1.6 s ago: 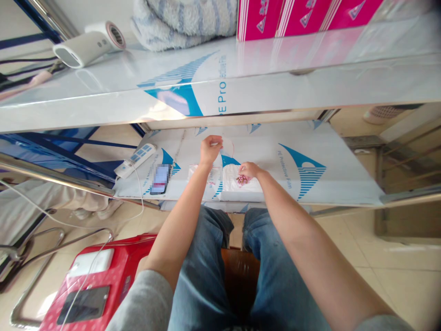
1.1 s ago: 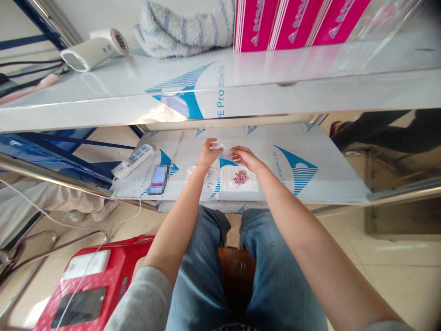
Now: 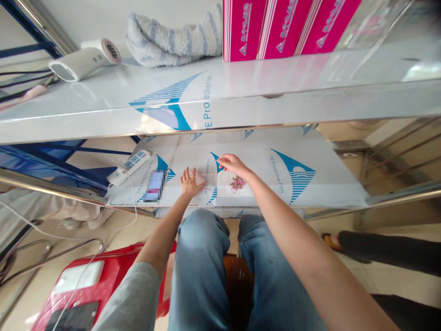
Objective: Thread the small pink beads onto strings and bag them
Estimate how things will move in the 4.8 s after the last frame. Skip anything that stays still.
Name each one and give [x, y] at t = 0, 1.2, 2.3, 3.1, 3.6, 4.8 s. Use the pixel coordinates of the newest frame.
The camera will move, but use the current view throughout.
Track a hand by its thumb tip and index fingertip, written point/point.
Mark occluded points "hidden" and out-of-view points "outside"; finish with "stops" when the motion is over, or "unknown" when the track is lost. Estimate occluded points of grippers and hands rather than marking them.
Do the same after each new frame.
small clear plastic bag: hidden hidden [224, 167] [234, 160] [233, 159] [234, 165]
left hand: [205, 182]/[194, 168] [212, 182]/[209, 173] [218, 157]/[221, 162] [235, 156]/[235, 159] [232, 157]/[234, 158] [233, 161]/[232, 163]
right hand: [217, 161]/[218, 164] [220, 164]/[219, 167] [230, 163]/[231, 167] [236, 160]/[234, 164] [232, 155]/[232, 160] [237, 162]/[237, 165]

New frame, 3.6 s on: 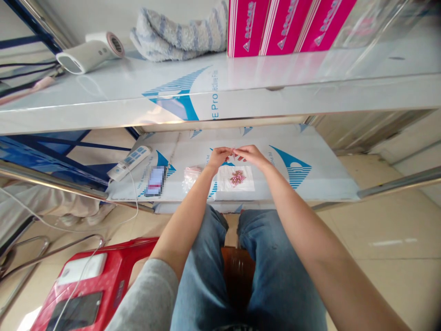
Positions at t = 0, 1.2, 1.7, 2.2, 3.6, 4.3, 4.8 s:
small clear plastic bag: [233, 154] [234, 160] [236, 159] [231, 156] [234, 142] [238, 140] [243, 138]
left hand: [232, 152]/[234, 153] [233, 156]/[232, 158] [231, 156]/[230, 158] [228, 148]/[228, 154] [228, 143]/[223, 138] [242, 145]/[231, 131] [247, 150]/[240, 132]
right hand: [233, 150]/[232, 156] [237, 157]/[236, 160] [242, 154]/[240, 151] [230, 154]/[231, 160] [248, 132]/[240, 138] [252, 131]/[242, 133] [257, 129]/[244, 134]

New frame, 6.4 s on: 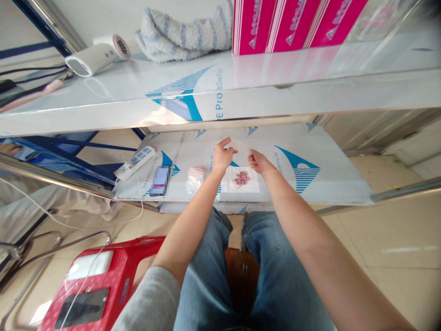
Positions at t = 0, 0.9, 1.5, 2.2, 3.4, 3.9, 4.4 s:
small clear plastic bag: [233, 146] [228, 145] [228, 146] [228, 145] [227, 157] hidden hidden
left hand: [232, 149]/[231, 137] [227, 148]/[226, 136] [227, 148]/[226, 136] [227, 149]/[227, 137] [231, 163]/[225, 147] [204, 175]/[192, 165] [208, 175]/[198, 168]
right hand: [248, 151]/[251, 154] [236, 176]/[240, 176] [236, 177]/[238, 176] [237, 175]/[238, 175] [231, 153]/[230, 157] [236, 155]/[236, 158] [238, 157]/[237, 161]

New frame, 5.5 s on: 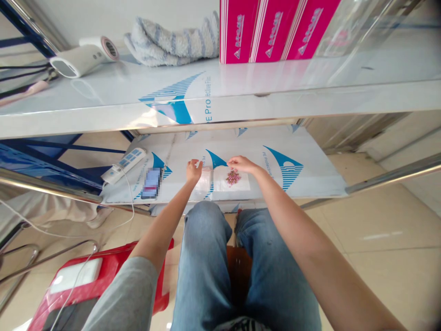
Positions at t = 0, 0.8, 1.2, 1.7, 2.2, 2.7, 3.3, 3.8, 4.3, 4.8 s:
small clear plastic bag: [200, 165] [225, 159] [226, 160] [228, 162] [228, 161] [227, 159] stops
left hand: [201, 162]/[200, 161] [227, 155]/[224, 151] [226, 157]/[223, 152] [228, 164]/[226, 158] [228, 165]/[228, 159] [227, 162]/[226, 154] stops

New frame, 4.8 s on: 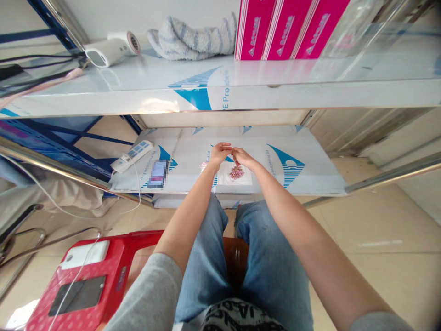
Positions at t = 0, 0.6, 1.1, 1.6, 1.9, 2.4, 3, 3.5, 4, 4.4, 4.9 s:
small clear plastic bag: [232, 152] [232, 152] [232, 152] [231, 152] [231, 152] [222, 156] hidden hidden hidden hidden hidden
small clear plastic bag: hidden hidden hidden hidden hidden hidden hidden hidden [209, 168] [220, 165] [230, 159]
left hand: [231, 152]/[231, 146] [232, 153]/[231, 146] [232, 153]/[231, 146] [232, 153]/[231, 146] [232, 153]/[231, 146] [222, 157]/[223, 152] [212, 166]/[201, 162] [208, 171]/[200, 166] [207, 167]/[208, 164] [215, 162]/[218, 162] [237, 164]/[231, 151]
right hand: [232, 153]/[230, 156] [232, 154]/[229, 155] [232, 154]/[231, 155] [233, 155]/[231, 156] [232, 156]/[231, 156] [233, 156]/[231, 158] [236, 161]/[235, 162] [236, 162]/[235, 163] [233, 163]/[232, 162] [225, 166]/[225, 166] [229, 157]/[229, 160]

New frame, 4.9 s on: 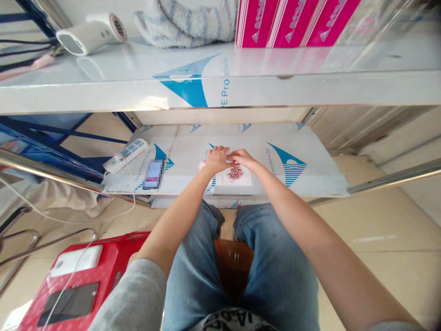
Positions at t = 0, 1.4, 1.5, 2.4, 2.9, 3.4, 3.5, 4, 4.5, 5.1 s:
right hand: [228, 157]/[228, 160] [233, 167]/[230, 166] [233, 166]/[231, 165] [240, 175]/[243, 173] [238, 172]/[240, 172] [231, 161]/[231, 161] [232, 162]/[230, 162] [240, 166]/[241, 166] [239, 167]/[240, 167] [233, 158]/[231, 159]

